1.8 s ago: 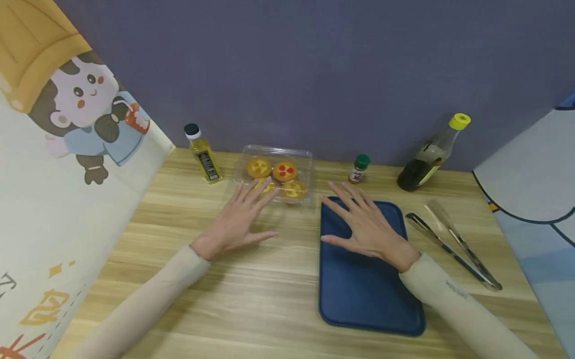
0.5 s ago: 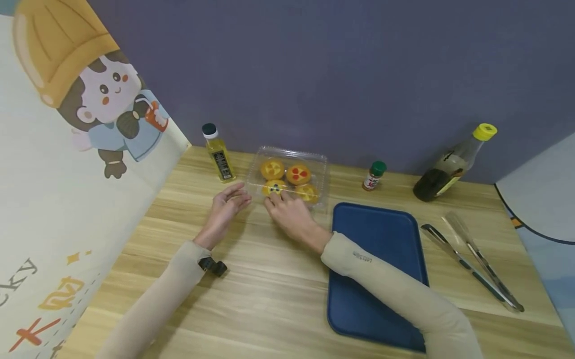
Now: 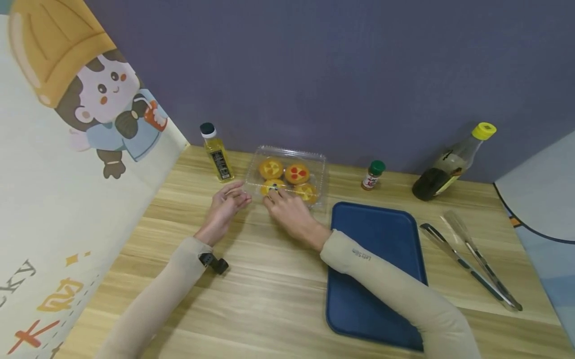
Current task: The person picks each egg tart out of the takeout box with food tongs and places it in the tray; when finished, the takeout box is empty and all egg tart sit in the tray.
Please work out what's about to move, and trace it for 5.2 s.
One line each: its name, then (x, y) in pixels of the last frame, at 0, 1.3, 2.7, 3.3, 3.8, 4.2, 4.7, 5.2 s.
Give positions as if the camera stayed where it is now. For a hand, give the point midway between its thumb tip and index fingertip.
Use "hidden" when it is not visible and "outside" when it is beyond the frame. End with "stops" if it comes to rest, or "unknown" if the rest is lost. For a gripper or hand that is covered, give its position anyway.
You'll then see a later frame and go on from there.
clear plastic hinged takeout box: (287, 178) (287, 178) (287, 176) (286, 182) (282, 195) (283, 204) (282, 209) (282, 212)
egg tart with blueberries: (273, 187) (273, 187) (275, 191) (273, 204) (265, 230) (263, 240) stops
egg tart with yellow fruit pieces: (271, 170) (271, 170) (272, 170) (268, 182) (261, 205) (260, 213) stops
egg tart with red fruit pieces: (297, 174) (297, 174) (298, 174) (295, 185) (291, 207) (289, 218) stops
egg tart with yellow fruit wedges: (305, 193) (305, 193) (307, 195) (307, 206) (301, 232) (299, 244) stops
left hand: (245, 190) (247, 191) (252, 170) (246, 185) (237, 207) (236, 215) stops
right hand: (274, 200) (276, 195) (326, 169) (335, 159) (329, 173) (326, 191) (327, 196) (328, 197)

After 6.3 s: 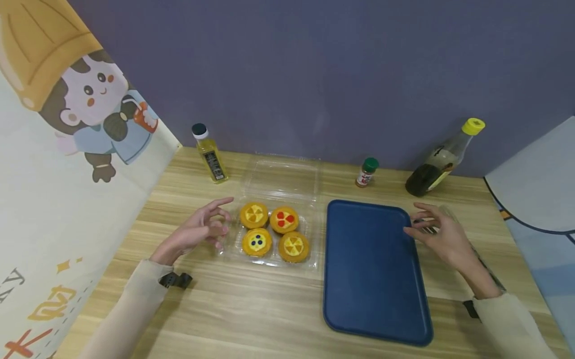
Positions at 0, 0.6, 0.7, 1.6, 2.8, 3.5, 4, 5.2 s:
metal food tongs: (468, 254) (464, 252) (463, 251) (457, 243) (350, 220) (307, 226) (299, 219) (275, 210)
right hand: (414, 217) (468, 245) (467, 246) (456, 234) (335, 221) (292, 235) (282, 230) (269, 224)

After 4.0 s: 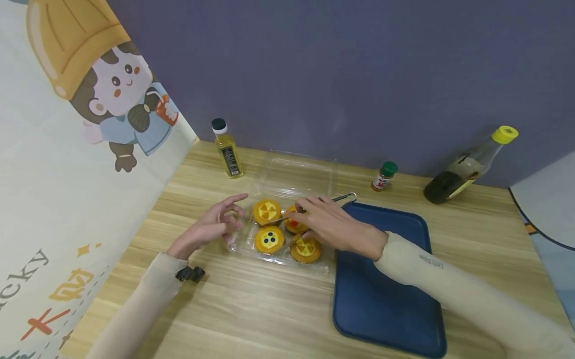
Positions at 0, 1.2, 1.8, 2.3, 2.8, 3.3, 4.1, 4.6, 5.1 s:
metal food tongs: (314, 219) (290, 209) (291, 209) (298, 207) (323, 207) (391, 195) (406, 206) stops
egg tart with blueberries: (269, 239) (268, 240) (268, 240) (270, 237) (287, 231) (339, 209) (358, 215) stops
right hand: (296, 230) (283, 223) (283, 221) (288, 218) (314, 213) (370, 203) (388, 212) stops

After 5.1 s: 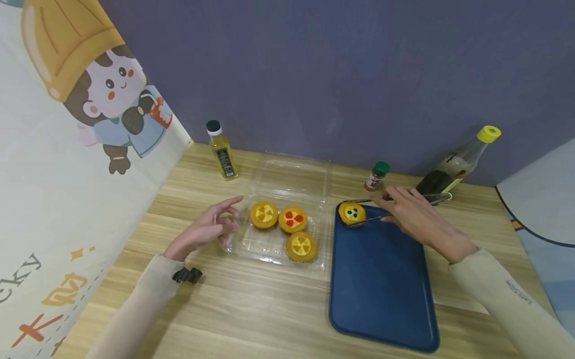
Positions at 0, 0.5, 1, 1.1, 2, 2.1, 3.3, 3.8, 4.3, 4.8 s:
metal food tongs: (396, 204) (396, 205) (397, 209) (395, 209) (327, 211) (319, 212) (296, 213) (294, 221) (295, 221) (307, 224)
egg tart with yellow fruit pieces: (263, 214) (263, 214) (263, 214) (263, 214) (263, 214) (263, 214) (261, 220) (260, 229) (260, 230) (271, 230)
right hand: (379, 210) (379, 211) (377, 211) (375, 212) (310, 214) (302, 214) (280, 218) (280, 227) (281, 227) (294, 228)

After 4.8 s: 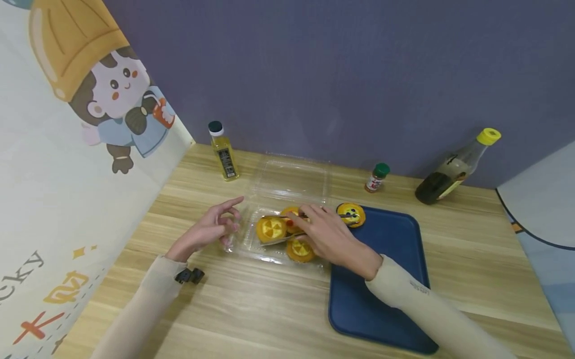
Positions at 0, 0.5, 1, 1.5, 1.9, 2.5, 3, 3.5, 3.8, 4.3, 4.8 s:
metal food tongs: (307, 224) (357, 221) (414, 227) (446, 241) (451, 242) (451, 242) (451, 242) (430, 236) (402, 228) (350, 221) (333, 219)
egg tart with yellow fruit pieces: (271, 229) (312, 216) (366, 213) (399, 222) (404, 223) stops
right hand: (294, 228) (340, 221) (395, 220) (428, 234) (433, 236) (434, 236) (436, 236) (413, 227) (383, 224) (334, 221) (317, 219)

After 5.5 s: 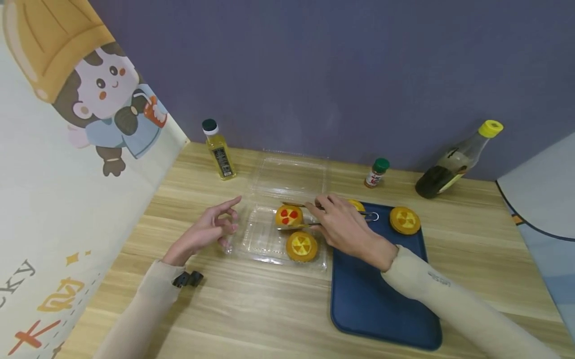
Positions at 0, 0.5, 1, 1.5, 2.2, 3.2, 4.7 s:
metal food tongs: (327, 215) (316, 217) (313, 215) (313, 214) (316, 217) (397, 223) (403, 256)
egg tart with red fruit pieces: (288, 216) (278, 220) (277, 218) (276, 217) (276, 218) (350, 207) (353, 247)
right hand: (310, 217) (301, 218) (299, 217) (298, 216) (300, 218) (383, 220) (386, 256)

